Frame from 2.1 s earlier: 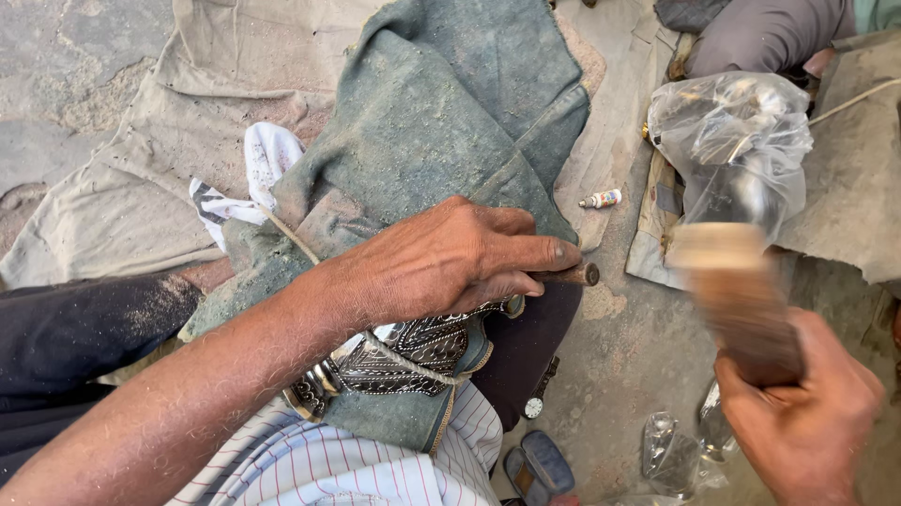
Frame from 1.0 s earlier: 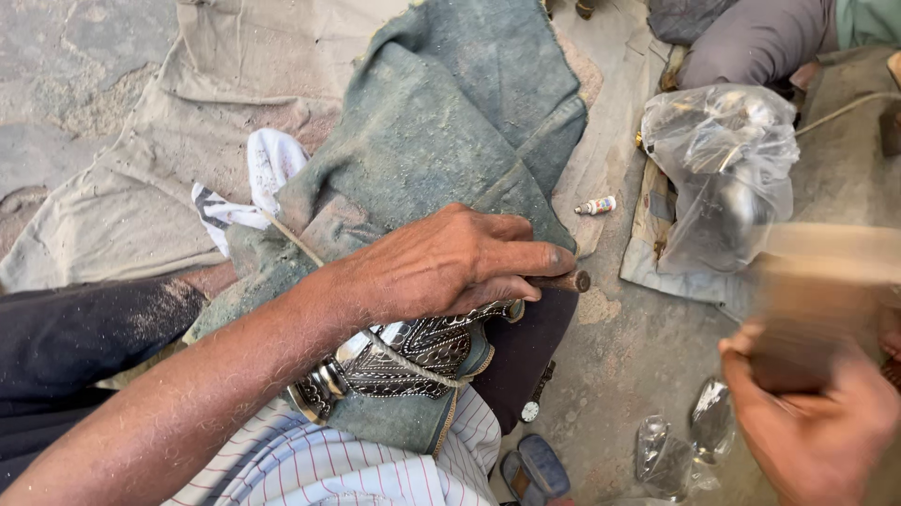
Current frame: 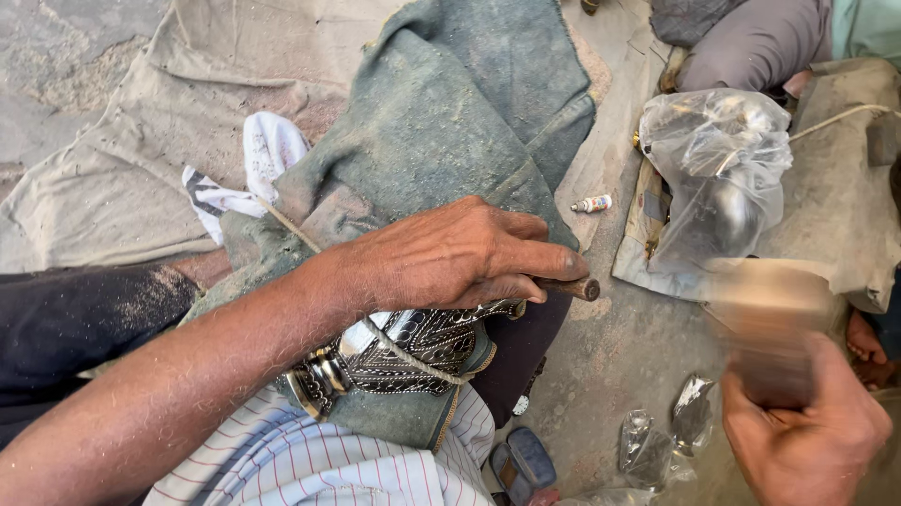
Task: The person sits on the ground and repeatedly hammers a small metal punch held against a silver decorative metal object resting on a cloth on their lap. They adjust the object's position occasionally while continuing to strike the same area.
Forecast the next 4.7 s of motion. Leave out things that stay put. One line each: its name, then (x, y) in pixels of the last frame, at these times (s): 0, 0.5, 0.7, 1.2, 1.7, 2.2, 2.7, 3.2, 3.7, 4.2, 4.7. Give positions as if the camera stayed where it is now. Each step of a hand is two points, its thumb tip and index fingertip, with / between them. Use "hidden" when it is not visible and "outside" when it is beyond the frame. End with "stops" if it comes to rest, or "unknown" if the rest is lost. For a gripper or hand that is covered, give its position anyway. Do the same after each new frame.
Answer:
wooden mallet stick: (770, 335) (837, 376) (774, 346) (682, 324) (680, 320) (679, 317) (734, 339) (743, 440) (589, 413) (615, 351) (601, 361)
small metal punch: (560, 285) (564, 278) (567, 275) (566, 287) (564, 283) (564, 286) (562, 289) (463, 294) (453, 437) (541, 288) (569, 303)
left hand: (543, 307)/(586, 274) (551, 307)/(566, 270) (553, 304)/(565, 264) (551, 307)/(575, 273) (547, 304)/(574, 268) (550, 308)/(580, 272) (545, 309)/(584, 272) (487, 319)/(497, 279) (468, 450)/(475, 421) (545, 325)/(552, 284) (561, 324)/(582, 290)
right hand: (734, 368)/(755, 342) (723, 364)/(750, 370) (730, 371)/(759, 356) (728, 370)/(759, 352) (722, 361)/(746, 351) (716, 361)/(748, 342) (716, 371)/(742, 347) (612, 391)/(644, 391) (541, 395)/(567, 393) (560, 379)/(584, 349) (557, 409)/(575, 359)

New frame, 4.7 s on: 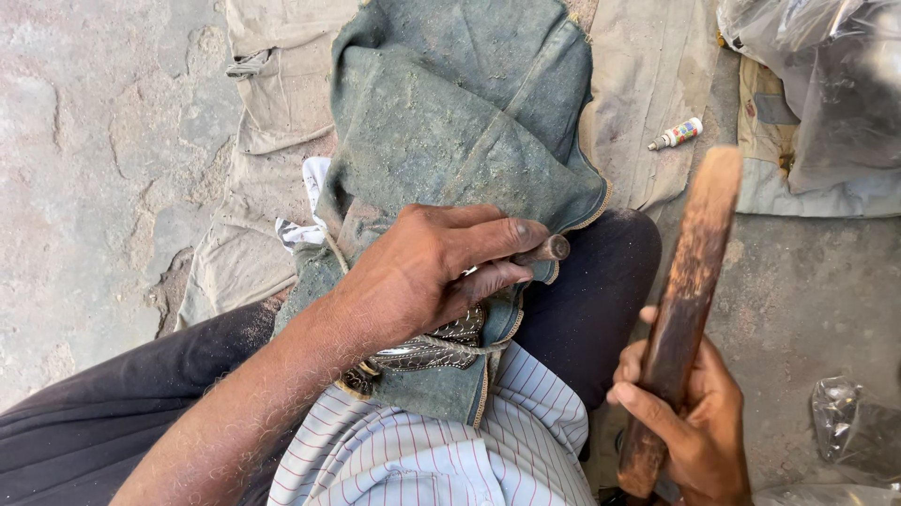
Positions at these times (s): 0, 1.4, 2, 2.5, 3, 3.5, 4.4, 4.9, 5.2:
wooden mallet stick: (683, 316) (652, 350) (661, 342) (771, 352) (841, 401) (730, 300) (656, 391) (630, 349) (704, 344)
small metal punch: (532, 252) (535, 287) (532, 289) (527, 291) (532, 286) (508, 265) (553, 318) (558, 302) (548, 287)
left hand: (526, 276)/(547, 233) (503, 289)/(550, 271) (505, 290)/(543, 268) (507, 293)/(537, 268) (508, 296)/(534, 273) (503, 296)/(522, 252) (532, 298)/(563, 304) (530, 280)/(570, 282) (526, 309)/(574, 274)
right hand: (627, 379)/(651, 318) (665, 393)/(703, 361) (673, 379)/(712, 351) (681, 367)/(709, 360) (691, 356)/(719, 337) (652, 380)/(677, 337) (574, 400)/(601, 395) (592, 392)/(615, 387) (617, 390)/(647, 357)

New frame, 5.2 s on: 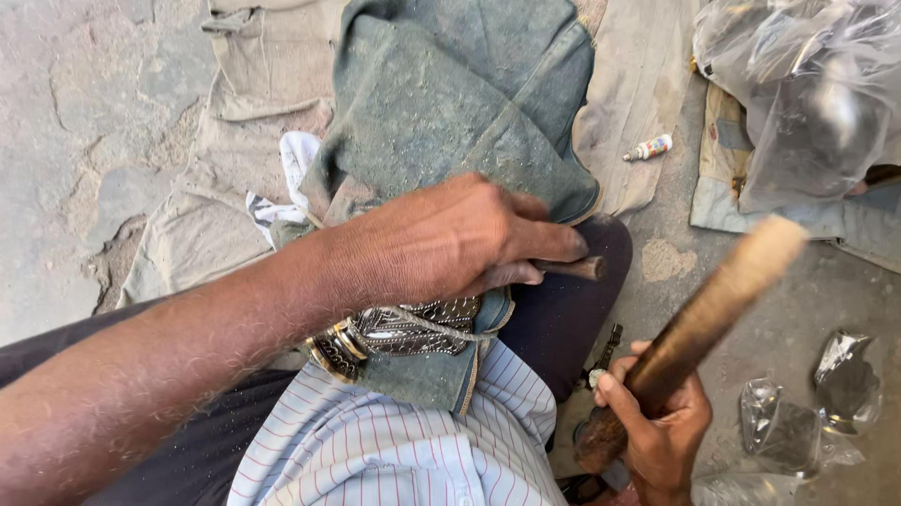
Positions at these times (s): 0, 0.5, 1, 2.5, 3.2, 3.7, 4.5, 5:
wooden mallet stick: (693, 335) (705, 320) (677, 332) (640, 335) (703, 340) (646, 336) (649, 336) (658, 339)
left hand: (541, 287)/(589, 254) (535, 285)/(576, 257) (527, 282)/(566, 253) (534, 282)/(579, 259) stops
right hand: (608, 379)/(638, 347) (617, 379)/(649, 360) (610, 376)/(641, 351) (628, 376)/(662, 357) (631, 369)/(667, 352) (634, 373)/(667, 355) (639, 380)/(663, 368) (636, 381)/(669, 363)

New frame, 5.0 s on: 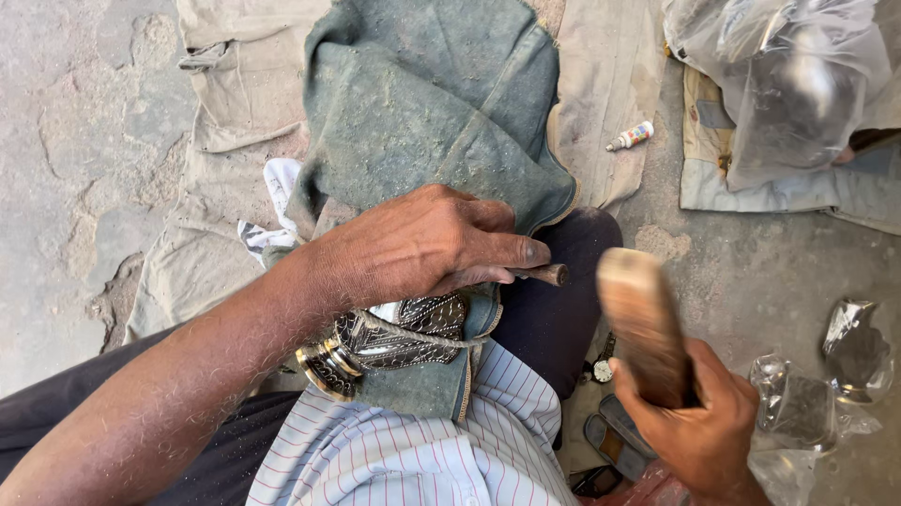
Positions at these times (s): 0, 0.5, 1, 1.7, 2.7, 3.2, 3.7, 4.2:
wooden mallet stick: (645, 330) (669, 331) (746, 303) (687, 330) (645, 321) (677, 328) (761, 340) (808, 363)
small metal punch: (535, 271) (534, 271) (525, 254) (536, 269) (537, 266) (537, 269) (534, 268) (535, 261)
right hand: (626, 373)/(657, 353) (632, 368)/(650, 364) (659, 376)/(684, 342) (625, 381)/(652, 353) (639, 380)/(663, 357) (655, 367)/(687, 348) (651, 371)/(683, 357) (658, 371)/(684, 368)

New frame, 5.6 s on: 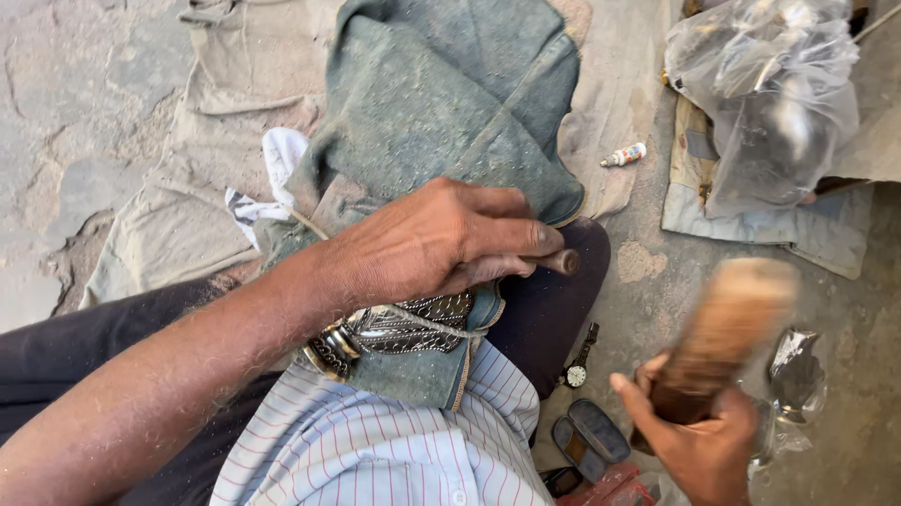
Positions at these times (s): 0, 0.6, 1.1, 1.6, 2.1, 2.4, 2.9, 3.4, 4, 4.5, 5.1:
wooden mallet stick: (715, 349) (685, 317) (721, 322) (630, 322) (700, 324) (644, 318) (733, 324) (689, 332) (577, 346) (574, 334) (591, 308)
small metal punch: (545, 260) (533, 254) (533, 263) (538, 258) (539, 258) (538, 259) (539, 261) (542, 266) (386, 295) (407, 341) (467, 237)
left hand: (524, 280)/(554, 249) (518, 276)/(544, 239) (512, 280)/(548, 247) (513, 279)/(554, 244) (517, 278)/(556, 245) (514, 282)/(554, 247) (517, 286)/(557, 251) (517, 289)/(557, 254) (394, 330)/(406, 293) (404, 369)/(408, 336) (456, 269)/(472, 221)
right hand: (622, 380)/(650, 366) (635, 374)/(674, 344) (646, 374)/(678, 344) (625, 370)/(658, 348) (627, 371)/(660, 344) (629, 364)/(661, 343) (636, 361)/(669, 346) (620, 370)/(655, 349) (547, 352)/(562, 340) (541, 333)/(552, 328) (555, 334)/(573, 296)

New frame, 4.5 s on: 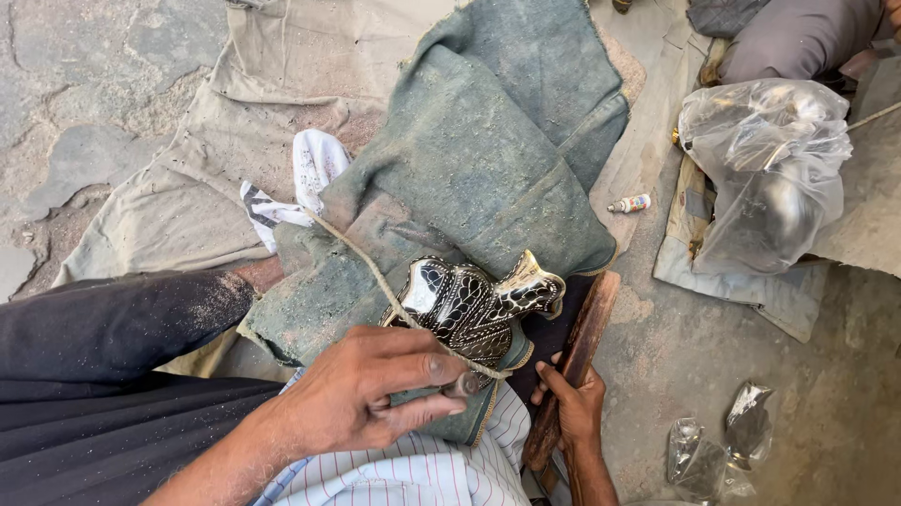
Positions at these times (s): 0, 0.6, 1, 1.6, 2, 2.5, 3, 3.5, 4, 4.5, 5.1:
wooden mallet stick: (572, 371) (602, 354) (646, 337) (705, 389) (690, 272) (635, 243) (693, 248) (641, 286) (604, 314) (568, 337) (748, 316)
small metal punch: (458, 384) (544, 295) (559, 285) (571, 322) (558, 289) (512, 259) (511, 273) (533, 258) (483, 283) (534, 254) (597, 262)
left hand: (452, 412)/(459, 378) (528, 324)/(551, 280) (544, 319)/(573, 267) (556, 338)/(605, 314) (543, 311)/(566, 279) (518, 298)/(503, 274) (516, 302)/(503, 277) (531, 287)/(532, 250) (505, 312)/(484, 304) (536, 289)/(540, 252) (581, 285)/(613, 246)
right hand: (540, 366)/(550, 362) (565, 374)/(584, 338) (584, 392)/(600, 364) (604, 379)/(620, 371) (635, 334)/(647, 304) (679, 278)/(658, 279) (634, 323)/(645, 299) (567, 288)/(579, 274) (542, 293)/(555, 276) (538, 337)/(553, 316) (667, 388)/(697, 324)

